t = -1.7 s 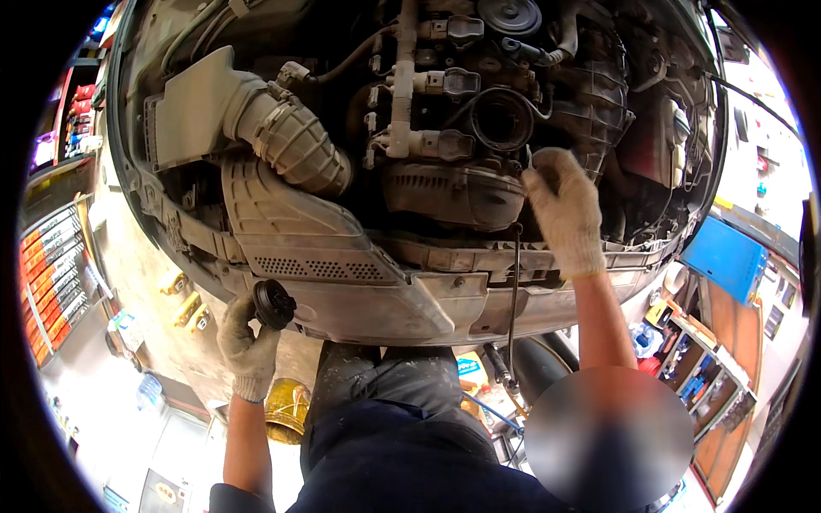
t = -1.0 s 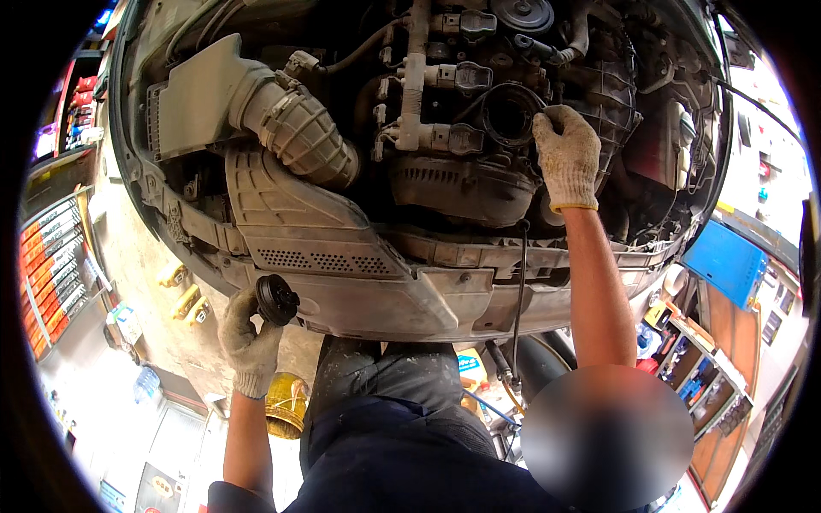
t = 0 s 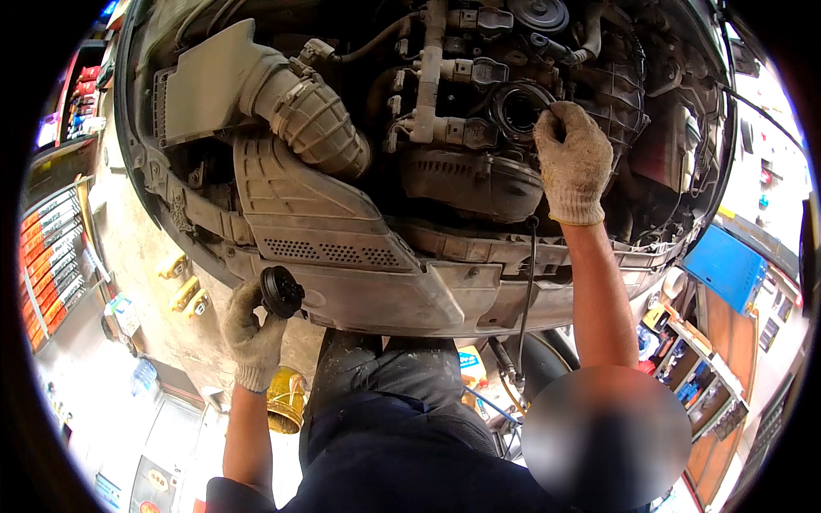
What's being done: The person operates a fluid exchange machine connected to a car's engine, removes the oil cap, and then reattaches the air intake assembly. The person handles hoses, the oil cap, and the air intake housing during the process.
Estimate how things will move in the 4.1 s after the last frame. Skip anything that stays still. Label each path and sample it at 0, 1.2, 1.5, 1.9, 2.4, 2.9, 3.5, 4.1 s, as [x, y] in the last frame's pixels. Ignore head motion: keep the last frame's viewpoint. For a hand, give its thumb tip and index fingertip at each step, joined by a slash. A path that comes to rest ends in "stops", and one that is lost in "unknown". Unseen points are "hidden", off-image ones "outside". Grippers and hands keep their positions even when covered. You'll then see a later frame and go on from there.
black round oil filler cap: [282, 291] [268, 299] [251, 293] [209, 314] [229, 385] [230, 365] [246, 340] [281, 332]
black rubber ring collar: [523, 112] [367, 148] [341, 187] [344, 199] [338, 211] [321, 223] [356, 231] [341, 235]
left hand: [281, 308]/[265, 280] [270, 310]/[254, 290] [252, 309]/[236, 289] [209, 331]/[204, 296] [229, 421]/[230, 347] [237, 396]/[231, 333] [244, 353]/[247, 315] [288, 353]/[292, 312]
right hand: [548, 114]/[553, 111] [394, 129]/[401, 118] [367, 214]/[365, 209] [367, 219]/[369, 212] [355, 235]/[357, 228] [339, 245]/[345, 246] [379, 223]/[385, 221] [367, 225]/[370, 200]

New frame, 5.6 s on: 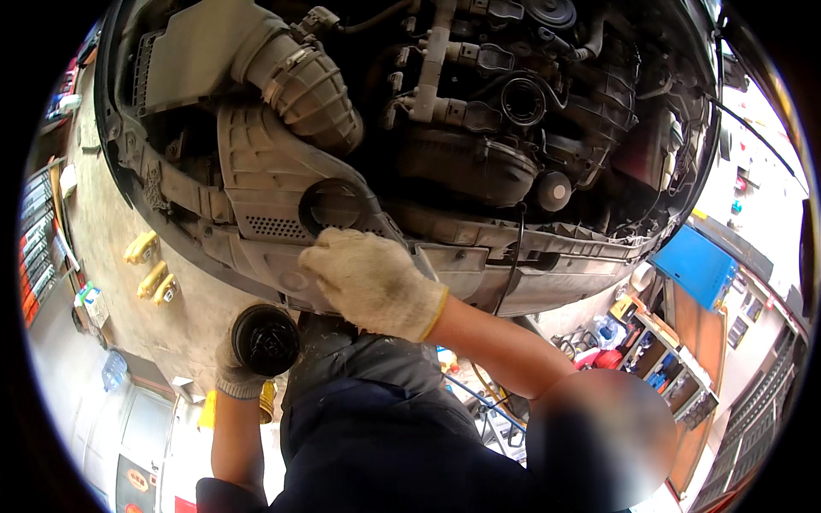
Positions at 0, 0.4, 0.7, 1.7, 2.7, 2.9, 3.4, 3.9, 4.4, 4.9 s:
black round oil filler cap: [266, 340] [274, 336] [279, 334] [278, 335] [536, 271] [547, 269] [583, 261] [582, 265] [571, 259] [571, 267]
left hand: [223, 330]/[267, 303] [229, 324]/[275, 300] [228, 318]/[278, 298] [232, 317]/[275, 299] [539, 298]/[532, 252] [548, 297]/[542, 251] [535, 205]/[528, 184] [533, 104]/[517, 89] [532, 99]/[511, 85] [481, 129]/[453, 121]
right hand: [320, 278]/[314, 263] [527, 157]/[528, 141] [541, 109]/[540, 96] [599, 186]/[601, 181] [532, 294]/[538, 257] [547, 286]/[549, 258] [595, 275]/[583, 249] [595, 276]/[583, 256] [580, 271]/[573, 254] [581, 278]/[574, 260]

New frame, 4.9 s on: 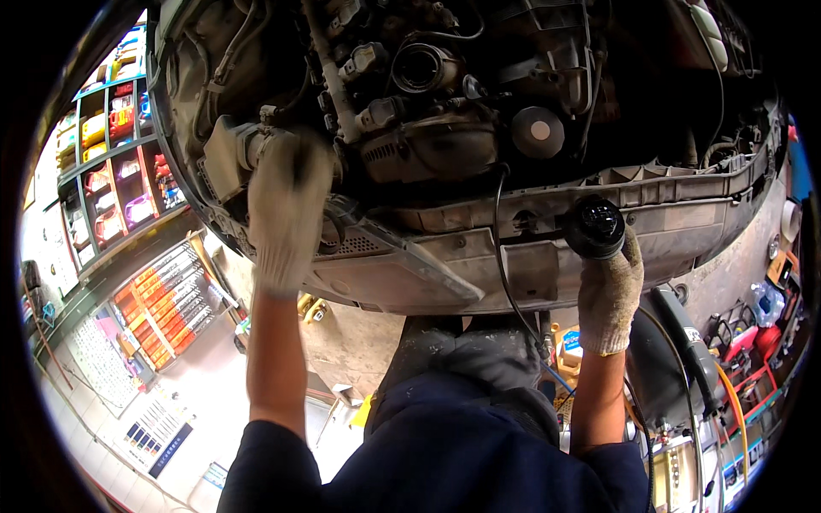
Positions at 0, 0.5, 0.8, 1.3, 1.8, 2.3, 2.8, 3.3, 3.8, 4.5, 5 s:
black round oil filler cap: [594, 227] [563, 214] [515, 216] [485, 231] [478, 231] [511, 231] [516, 228] [513, 228] [533, 233] [553, 225] [553, 176]
black rubber ring collar: [330, 231] [330, 231] [330, 231] [247, 253] [341, 141] [415, 66] [418, 66] [416, 65] [417, 65] [421, 64] [414, 70]
left hand: [316, 148]/[315, 149] [353, 378]/[344, 359] [318, 275]/[312, 270] [263, 251]/[277, 246] [322, 153]/[333, 154] [390, 70]/[387, 89] [393, 70]/[380, 75] [396, 70]/[380, 77] [421, 90]/[419, 33] [419, 92]/[440, 50] [354, 168]/[326, 124]
right hand: [606, 241]/[606, 216] [571, 225]/[575, 197] [523, 227]/[531, 194] [491, 240]/[502, 210] [487, 239]/[497, 210] [520, 245]/[528, 217] [527, 238]/[532, 214] [525, 241]/[528, 215] [544, 245]/[547, 221] [566, 239]/[567, 218] [571, 184]/[572, 164]

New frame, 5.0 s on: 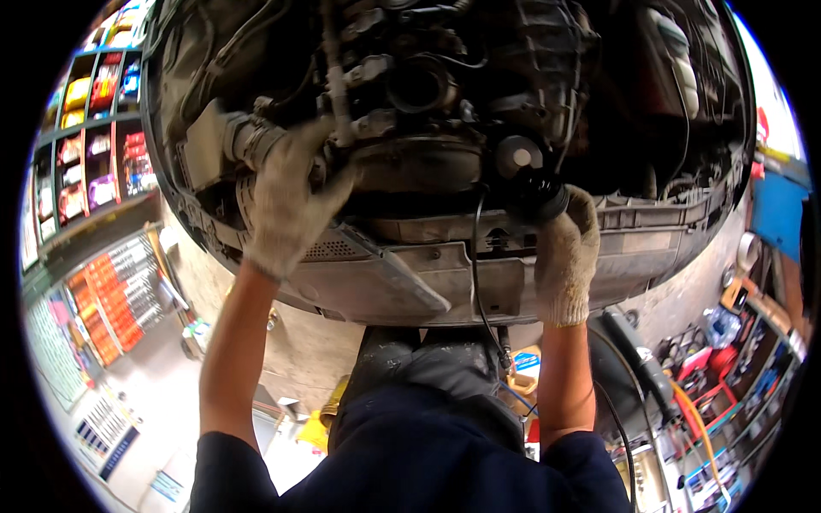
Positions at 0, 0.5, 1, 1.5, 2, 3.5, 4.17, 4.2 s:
black round oil filler cap: [536, 196] [409, 81] [411, 84] [409, 86] [408, 87] [211, 248] [422, 83] [422, 84]
left hand: [355, 168]/[336, 121] [336, 306]/[325, 289] [337, 301]/[332, 287] [340, 303]/[333, 286] [339, 303]/[334, 286] [352, 308]/[347, 292] [340, 303]/[332, 288] [340, 302]/[332, 288]
right hand: [553, 204]/[553, 188] [428, 79]/[423, 56] [429, 87]/[426, 71] [429, 84]/[424, 69] [435, 89]/[421, 73] [217, 266]/[231, 224] [435, 76]/[450, 64] [434, 77]/[451, 64]

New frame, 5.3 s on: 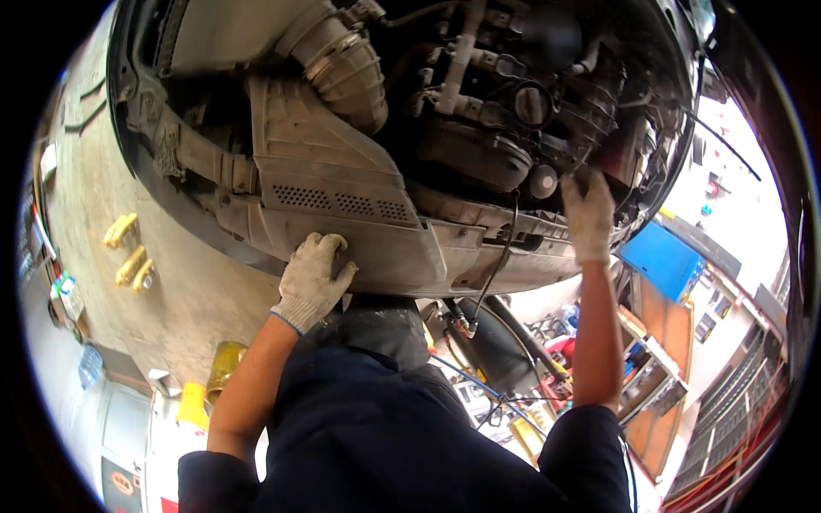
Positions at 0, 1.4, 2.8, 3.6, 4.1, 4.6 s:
black round oil filler cap: [531, 104] [531, 104] [539, 110] [555, 136] hidden hidden
left hand: [352, 267]/[342, 246] [427, 269]/[421, 225] [521, 102]/[531, 99] [522, 153]/[537, 141] [475, 347]/[487, 347] [403, 368]/[405, 362]
right hand: [568, 176]/[576, 174] [406, 389]/[403, 387] [402, 412]/[400, 408] [397, 400]/[393, 396] [411, 409]/[408, 403] [400, 412]/[397, 408]

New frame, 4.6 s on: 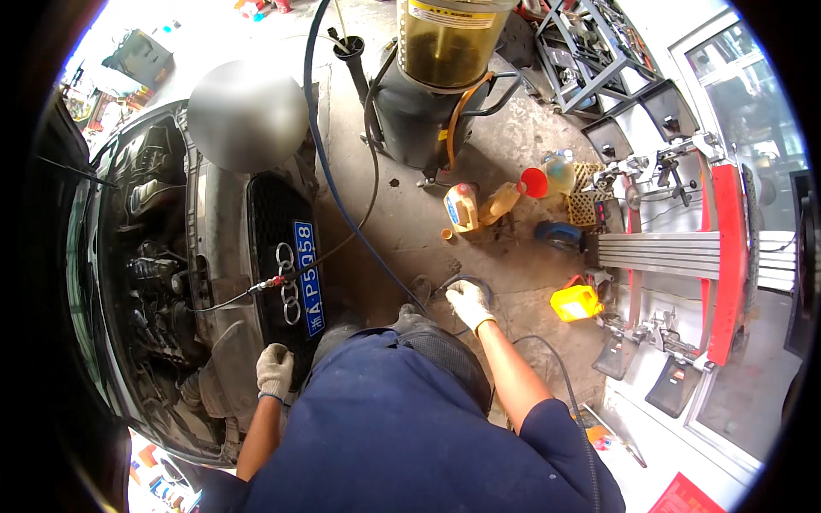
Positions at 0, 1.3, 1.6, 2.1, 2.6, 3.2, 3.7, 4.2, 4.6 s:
right hand: [448, 292]/[449, 292] [458, 307]/[459, 309] [457, 305]/[457, 307] [455, 305]/[456, 308] [459, 306]/[463, 307] [463, 301]/[464, 304] [461, 307]/[461, 306] [462, 303]/[462, 305] [464, 301]/[465, 302]

